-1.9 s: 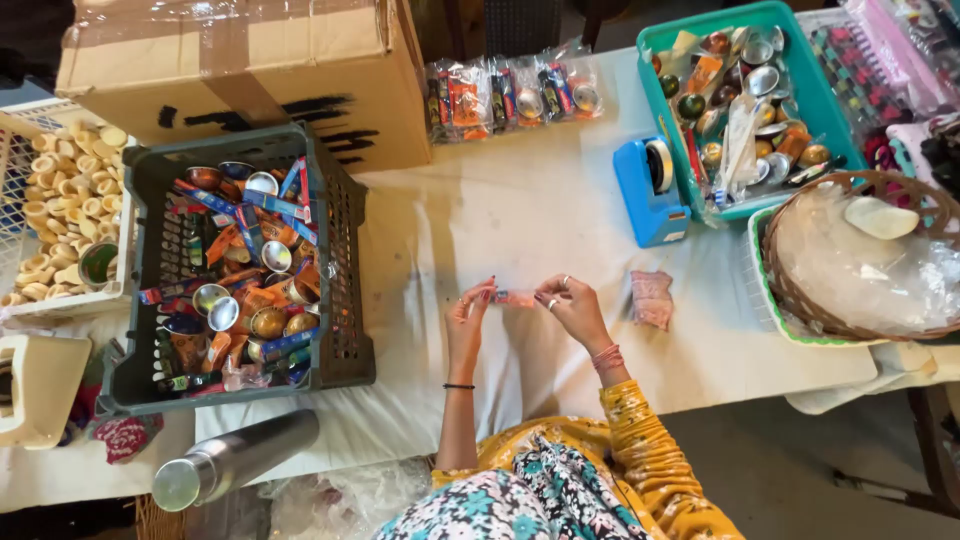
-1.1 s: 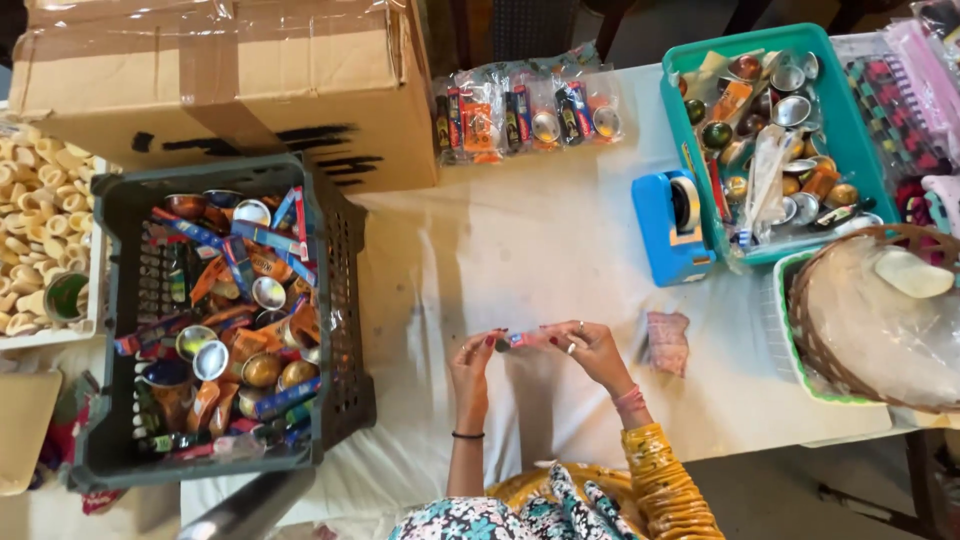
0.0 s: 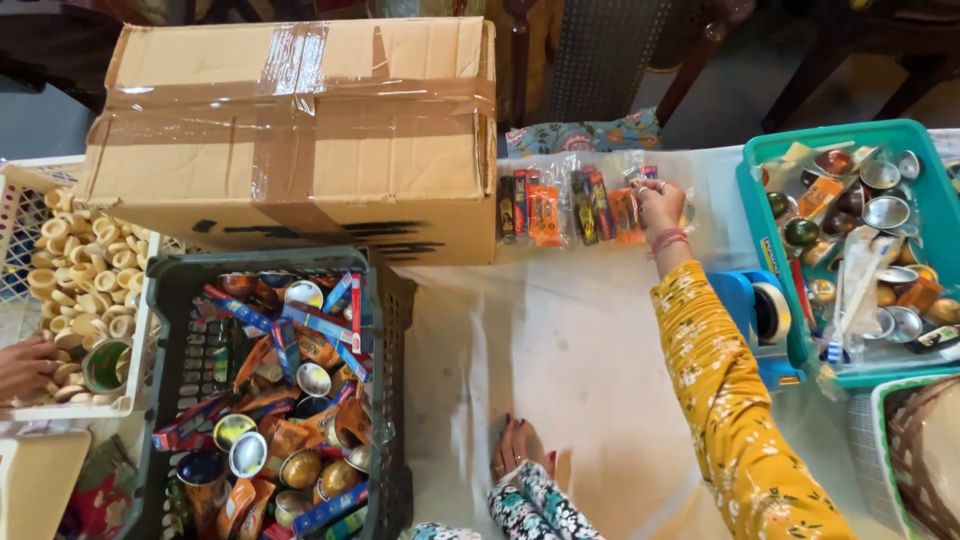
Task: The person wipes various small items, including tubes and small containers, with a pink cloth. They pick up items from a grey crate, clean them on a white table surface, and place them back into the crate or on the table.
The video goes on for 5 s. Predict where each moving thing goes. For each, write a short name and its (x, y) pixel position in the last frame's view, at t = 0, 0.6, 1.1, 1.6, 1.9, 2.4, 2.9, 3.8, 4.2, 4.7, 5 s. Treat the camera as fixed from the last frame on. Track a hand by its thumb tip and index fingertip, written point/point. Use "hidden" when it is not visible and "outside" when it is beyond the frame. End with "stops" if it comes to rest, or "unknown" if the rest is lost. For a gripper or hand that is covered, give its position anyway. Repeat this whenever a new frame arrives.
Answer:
small blue and red toothpaste box: (646, 183) (641, 224) stops
small blue and red toothpaste box: hidden hidden hidden hidden hidden hidden hidden hidden (458, 390) (627, 337) (627, 337)
small orange packet: hidden hidden hidden hidden hidden hidden hidden hidden (491, 506) (622, 501) (655, 403)
left hand: (550, 524)/(520, 493) (550, 520)/(518, 488) (545, 466)/(520, 444) (318, 396)/(311, 380) (306, 401)/(282, 386) (328, 385)/(307, 380) (318, 393)/(287, 377) (322, 387)/(281, 375) (489, 469)/(468, 432) (291, 387)/(286, 375) (282, 363)/(277, 343)
right hand: (635, 182)/(632, 180) (595, 199)/(606, 169) (574, 476)/(585, 448) (578, 509)/(579, 477) (577, 513)/(577, 481) (577, 518)/(577, 486) (572, 518)/(574, 487) (570, 516)/(572, 484) (577, 493)/(563, 465) (601, 454)/(596, 448) (621, 369)/(658, 361)

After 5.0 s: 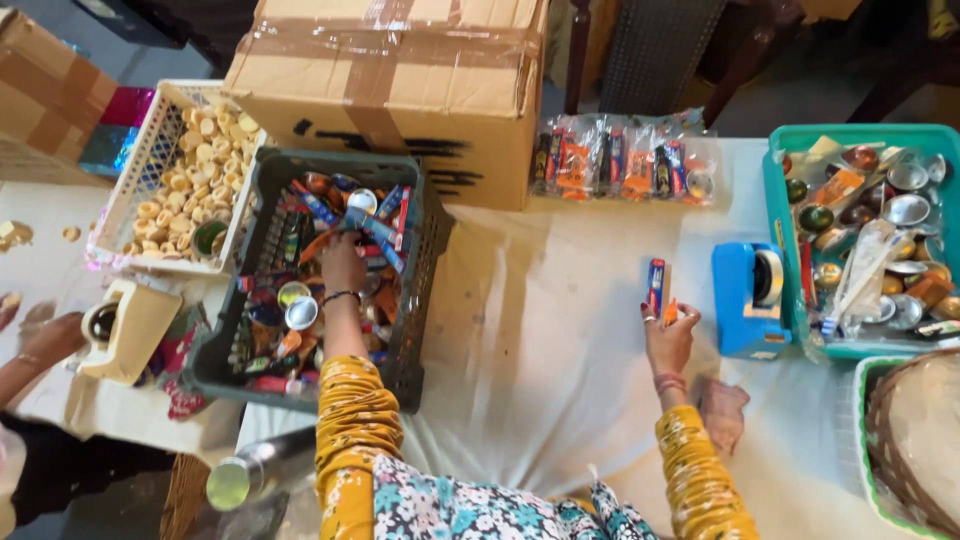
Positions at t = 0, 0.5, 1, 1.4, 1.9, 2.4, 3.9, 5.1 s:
pink cloth: (723, 415) (723, 415) (723, 415) (723, 415) (700, 414) (615, 392) (595, 412) (630, 399)
small blue and red toothpaste box: (655, 287) (589, 333) (611, 367) (615, 377) stops
small orange packet: (670, 314) (593, 352) (622, 391) (632, 409) (639, 420) stops
small dark green bottle: hidden hidden hidden (557, 375) (583, 393) (590, 398) (590, 387) (606, 420)
left hand: (357, 252)/(357, 235) (362, 242)/(358, 236) (391, 274)/(383, 267) (566, 381)/(564, 380) (588, 416)/(588, 392) (597, 427)/(587, 380) (600, 428)/(599, 445) (598, 436)/(599, 411)
right hand: (646, 307)/(682, 307) (590, 358)/(601, 347) (601, 384)/(614, 373) (608, 405)/(632, 387) (687, 413)/(684, 393) (612, 384)/(622, 358) (609, 394)/(597, 384) (622, 387)/(613, 378)

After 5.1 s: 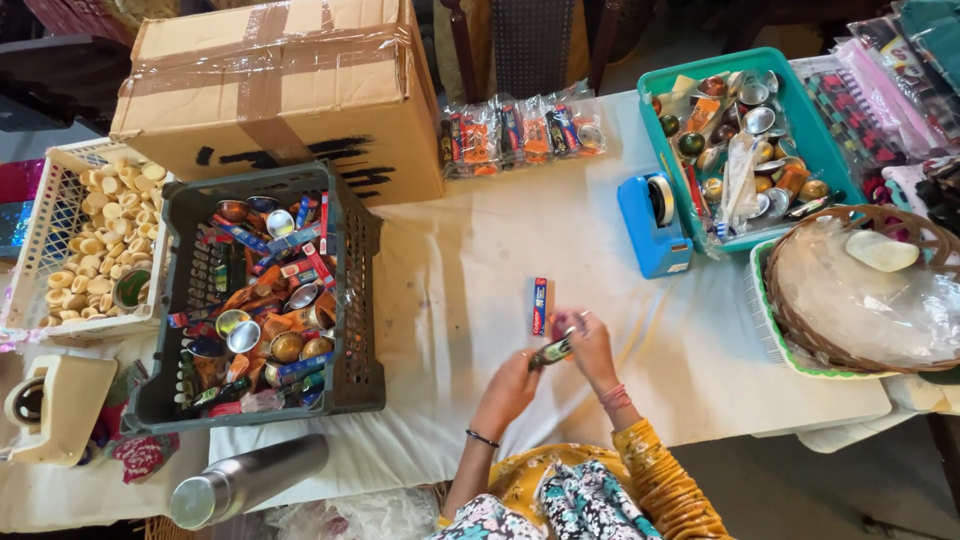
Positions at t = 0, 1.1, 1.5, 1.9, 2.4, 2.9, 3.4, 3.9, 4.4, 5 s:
pink cloth: (562, 326) (585, 316) (534, 346) (582, 305) (577, 310) (555, 346) (535, 360) (557, 317) (554, 322) (565, 318)
small dark green bottle: (550, 354) (575, 345) (526, 322) (555, 340) (553, 333) (550, 335) (523, 325) (549, 339) (543, 344) (537, 337)
left hand: (545, 369)/(541, 346) (552, 360)/(559, 374) (508, 332)/(492, 327) (539, 351)/(537, 333) (548, 352)/(549, 355) (546, 357)/(552, 379) (513, 339)/(515, 347) (539, 346)/(540, 346) (545, 351)/(543, 347) (536, 349)/(537, 337)
right hand: (557, 320)/(549, 317) (597, 308)/(575, 300) (531, 343)/(528, 325) (579, 302)/(570, 304) (576, 310)/(561, 307) (561, 318)/(542, 317) (533, 341)/(531, 340) (570, 302)/(551, 306) (556, 305)/(540, 317) (595, 303)/(563, 298)

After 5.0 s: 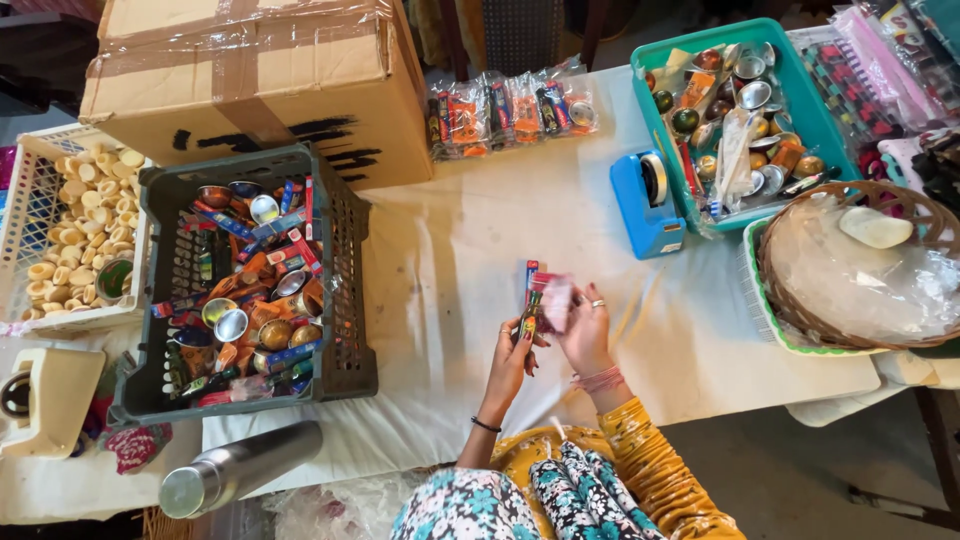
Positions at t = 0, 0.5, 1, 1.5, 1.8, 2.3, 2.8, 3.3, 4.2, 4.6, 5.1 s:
pink cloth: (555, 301) (522, 312) (511, 338) (537, 331) (545, 332) (499, 341) (482, 344) (525, 339) (533, 354) (550, 310) (579, 296)
small dark green bottle: (528, 321) (520, 347) (507, 323) (500, 320) (499, 327) (489, 333) (477, 333) (506, 330) (508, 329) (507, 327) (558, 333)
left hand: (527, 333)/(527, 321) (509, 328)/(522, 316) (495, 327)/(514, 313) (509, 334)/(501, 318) (504, 327)/(507, 313) (473, 325)/(495, 320) (463, 327)/(489, 310) (498, 327)/(506, 313) (496, 320)/(501, 296) (524, 328)/(518, 322) (556, 352)/(543, 360)
right hand: (585, 285)/(553, 281) (527, 334)/(518, 311) (528, 362)/(509, 323) (525, 341)/(520, 315) (537, 328)/(536, 314) (507, 359)/(500, 327) (489, 374)/(478, 343) (519, 340)/(520, 327) (533, 337)/(514, 340) (562, 318)/(545, 309) (580, 300)/(567, 303)

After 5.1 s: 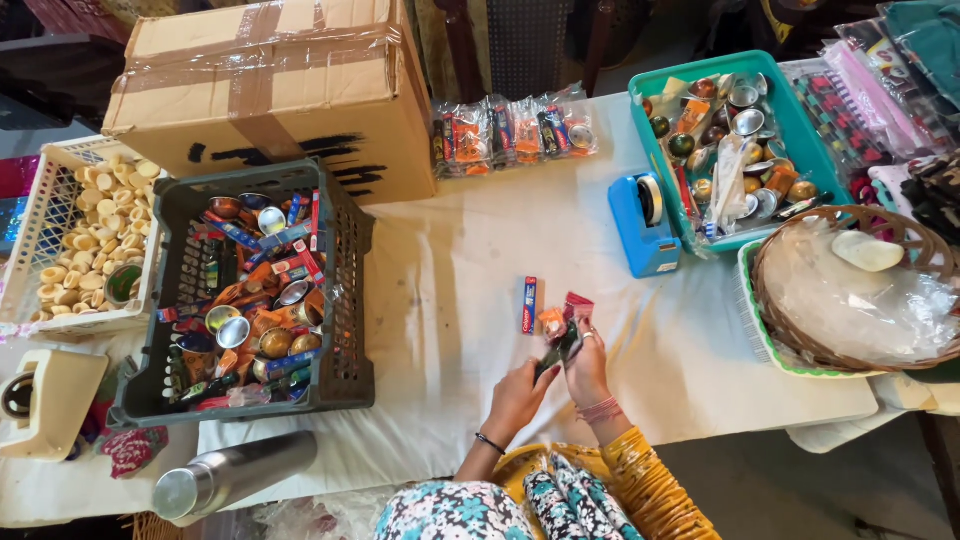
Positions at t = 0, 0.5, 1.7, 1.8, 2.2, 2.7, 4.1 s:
pink cloth: (578, 314) (549, 336) (532, 375) (532, 375) (529, 366) (550, 326) (562, 330)
small dark green bottle: (557, 349) (540, 330) (517, 337) (515, 334) (513, 334) (535, 351) (550, 351)
left hand: (554, 368)/(541, 377) (531, 350)/(539, 376) (520, 348)/(525, 347) (519, 348)/(523, 343) (518, 346)/(523, 340) (538, 360)/(535, 349) (543, 362)/(552, 375)
right hand: (579, 318)/(565, 320) (548, 344)/(539, 330) (533, 359)/(521, 364) (532, 359)/(522, 357) (537, 354)/(530, 340) (563, 332)/(558, 320) (567, 326)/(548, 332)

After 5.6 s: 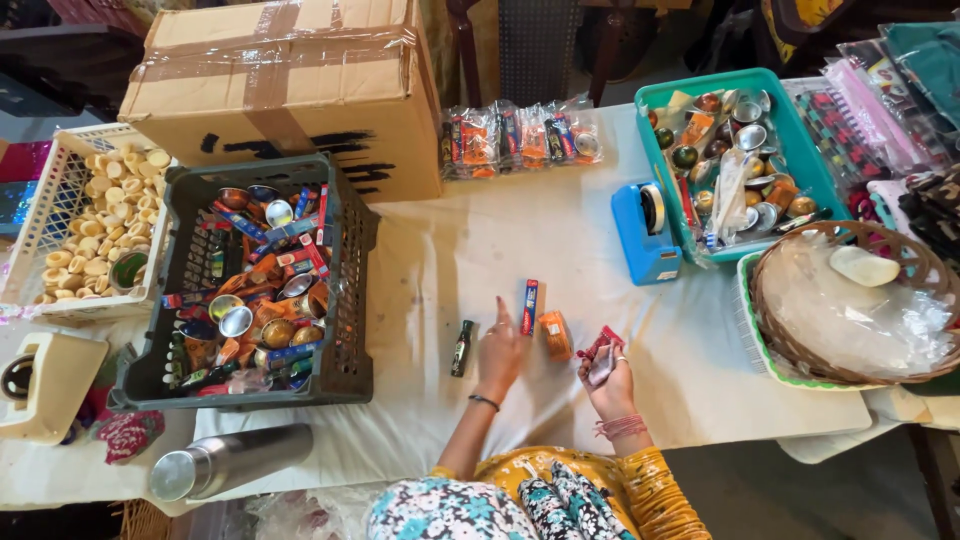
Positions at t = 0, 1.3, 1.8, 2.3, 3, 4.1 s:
pink cloth: (603, 354) (553, 320) (574, 294) (558, 295) (575, 271) (571, 275)
small blue and red toothpaste box: (530, 306) (552, 294) (565, 307) (546, 297) (559, 281) (562, 304)
left hand: (516, 324)/(499, 298) (546, 328)/(542, 308) (549, 331)/(535, 323) (545, 313)/(542, 317) (562, 298)/(550, 278) (571, 325)/(563, 318)
right hand: (619, 343)/(608, 349) (551, 306)/(543, 306) (587, 282)/(564, 285) (558, 294)/(549, 300) (580, 269)/(565, 272) (576, 263)/(563, 258)

